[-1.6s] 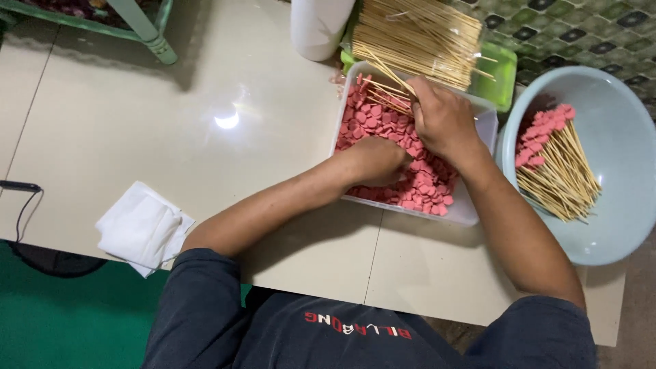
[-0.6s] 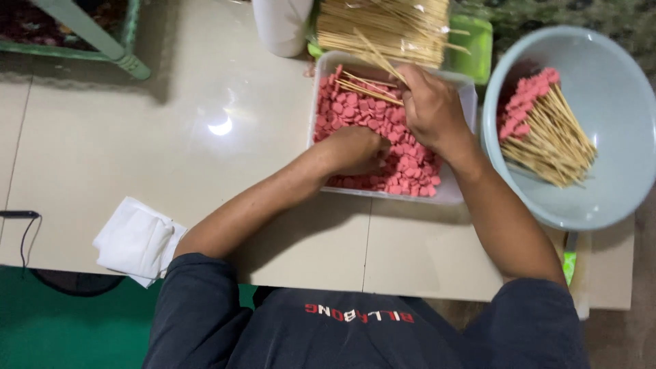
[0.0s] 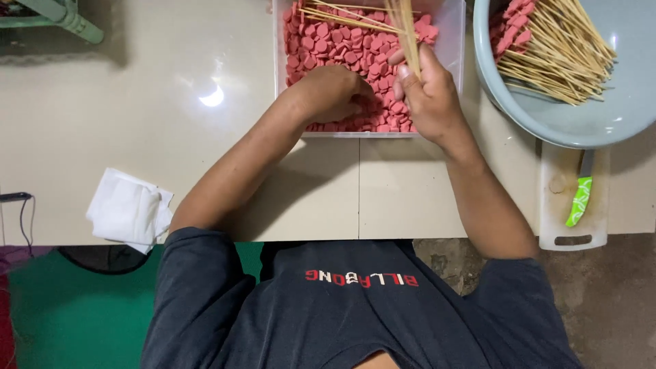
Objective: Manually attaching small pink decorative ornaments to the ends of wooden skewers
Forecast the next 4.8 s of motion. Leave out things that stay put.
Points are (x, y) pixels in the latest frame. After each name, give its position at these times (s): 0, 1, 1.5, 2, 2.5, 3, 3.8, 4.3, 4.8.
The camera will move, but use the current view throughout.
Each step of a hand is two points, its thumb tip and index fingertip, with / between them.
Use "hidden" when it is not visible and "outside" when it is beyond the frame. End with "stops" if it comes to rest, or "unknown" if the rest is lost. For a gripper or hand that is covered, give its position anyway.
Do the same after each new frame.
bunch of wooden skewers: (409, 43) (399, 46) (400, 48) (407, 40) (415, 46) (416, 46) (418, 46) stops
small pink ornament: hidden hidden hidden hidden outside outside (375, 3) (380, 3) (381, 3)
left hand: (358, 104)/(376, 102) (363, 111)/(367, 107) (351, 111)/(365, 113) (364, 89)/(363, 85) (368, 3)/outside (369, 6)/outside (367, 16)/outside (366, 11)/outside (368, 11)/outside
right hand: (403, 66)/(391, 62) (396, 69)/(383, 68) (397, 69)/(384, 69) (402, 60)/(399, 55) (405, 62)/(399, 51) (405, 63)/(407, 56) (407, 64)/(412, 62) stops

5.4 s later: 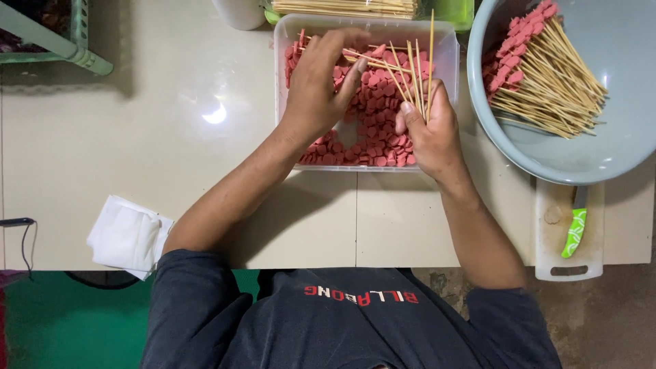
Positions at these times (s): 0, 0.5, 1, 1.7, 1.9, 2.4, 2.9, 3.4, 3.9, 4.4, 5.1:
bunch of wooden skewers: (419, 87) (388, 74) (341, 23) (347, 30) (349, 31) (373, 50) (406, 87) (397, 98) (408, 89) (425, 74) (404, 83)
left hand: (365, 60)/(367, 39) (362, 134)/(364, 127) (359, 135)/(361, 126) (354, 136)/(361, 129) (358, 138)/(358, 132) (352, 129)/(360, 122) (363, 126)/(369, 121) (355, 123)/(370, 118) (353, 128)/(367, 125) (358, 91)/(366, 86) (367, 69)/(365, 59)
right hand: (405, 102)/(409, 100) (392, 98)/(385, 93) (360, 35)/(354, 29) (362, 37)/(364, 36) (367, 39)/(367, 38) (376, 70)/(373, 77) (399, 105)/(390, 107) (395, 117)/(386, 121) (404, 108)/(402, 109) (411, 88)/(403, 90) (396, 105)/(390, 103)

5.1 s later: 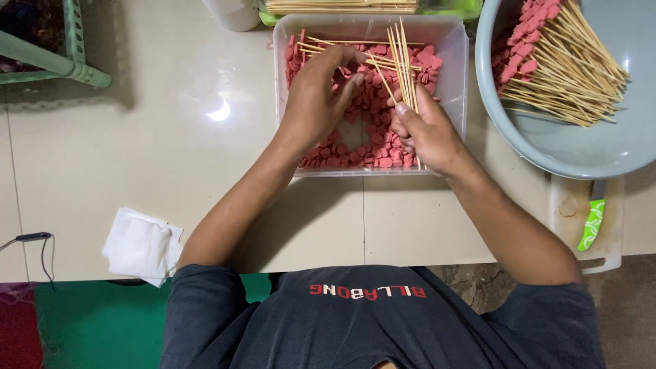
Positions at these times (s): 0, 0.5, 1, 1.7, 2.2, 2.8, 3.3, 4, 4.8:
small pink ornament: (363, 68) (357, 53) (361, 55) (365, 56) (370, 57) (372, 58) (372, 59) hidden hidden
left hand: (365, 73)/(363, 63) (358, 59)/(356, 51) (359, 63)/(359, 52) (363, 65)/(362, 51) (361, 71)/(369, 51) (359, 68)/(371, 49) (363, 68)/(373, 51) (360, 71)/(375, 57) (361, 105)/(369, 95)

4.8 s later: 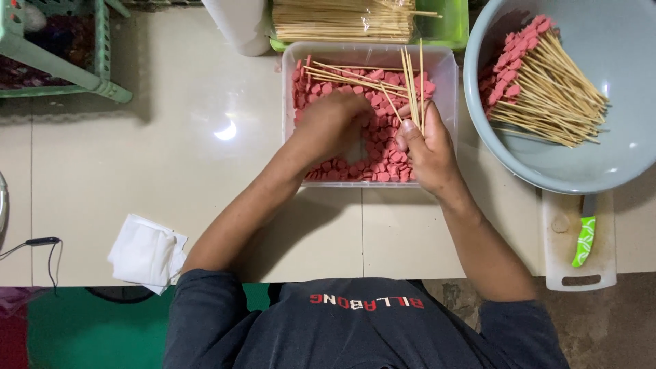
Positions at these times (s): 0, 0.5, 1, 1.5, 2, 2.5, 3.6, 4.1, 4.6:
bunch of wooden skewers: (413, 96) (356, 52) (342, 47) (347, 45) (372, 61) (382, 102) (369, 120) (374, 117) (405, 97)
left hand: (362, 121)/(369, 112) (363, 150)/(365, 142) (364, 150)/(365, 140) (361, 150)/(363, 139) (361, 148)/(363, 142) (365, 152)/(374, 154) (354, 172)/(358, 170) (358, 173)/(365, 161) (366, 89)/(370, 67)
right hand: (406, 120)/(398, 114) (366, 75)/(362, 65) (364, 63)/(356, 51) (370, 60)/(360, 48) (385, 86)/(376, 80) (392, 124)/(386, 119) (385, 138)/(376, 134) (387, 136)/(378, 130) (407, 118)/(399, 114)

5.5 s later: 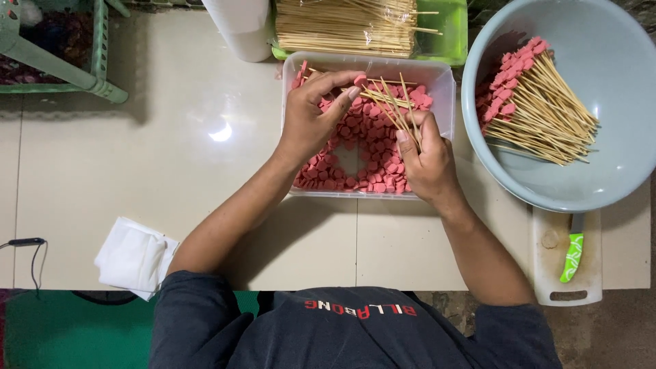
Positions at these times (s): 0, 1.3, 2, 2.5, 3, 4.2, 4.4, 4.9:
bunch of wooden skewers: (400, 114) (405, 111) (406, 110) (407, 110) (407, 110) (366, 76) (346, 61) (340, 63)
small pink ornament: (360, 80) (364, 81) (368, 79) (371, 81) (372, 81) (323, 65) (301, 63) (304, 66)
left hand: (358, 91)/(361, 74) (360, 96)/(362, 74) (353, 94)/(366, 69) (356, 101)/(368, 75) (348, 101)/(371, 79) (368, 157)/(369, 150) (366, 156)/(367, 150) (359, 158)/(364, 152)
right hand: (401, 133)/(405, 123) (401, 131)/(405, 127) (403, 129)/(408, 125) (406, 129)/(405, 121) (405, 130)/(404, 123) (380, 95)/(376, 84) (366, 81)/(358, 68) (363, 76)/(352, 65)

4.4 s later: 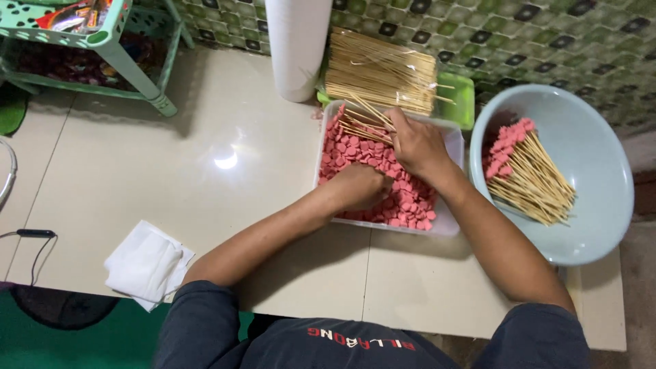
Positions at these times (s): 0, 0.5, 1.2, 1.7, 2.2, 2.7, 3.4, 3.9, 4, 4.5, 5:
bunch of wooden skewers: (379, 115) (372, 115) (386, 112) (431, 137) (424, 165) (415, 169) (423, 166) stops
left hand: (384, 195)/(384, 191) (376, 197)/(380, 192) (379, 200)/(380, 193) (386, 199)/(375, 193) (384, 199)/(388, 188) (374, 194)/(388, 188) (397, 151)/(405, 139) (400, 143)/(401, 130) (401, 142)/(401, 131) (402, 143)/(402, 133) (402, 143)/(407, 133)
right hand: (394, 132)/(388, 122) (390, 128)/(381, 119) (403, 128)/(399, 120) (426, 155)/(419, 156) (420, 182)/(414, 184) (414, 186)/(413, 193) (417, 181)/(406, 177) stops

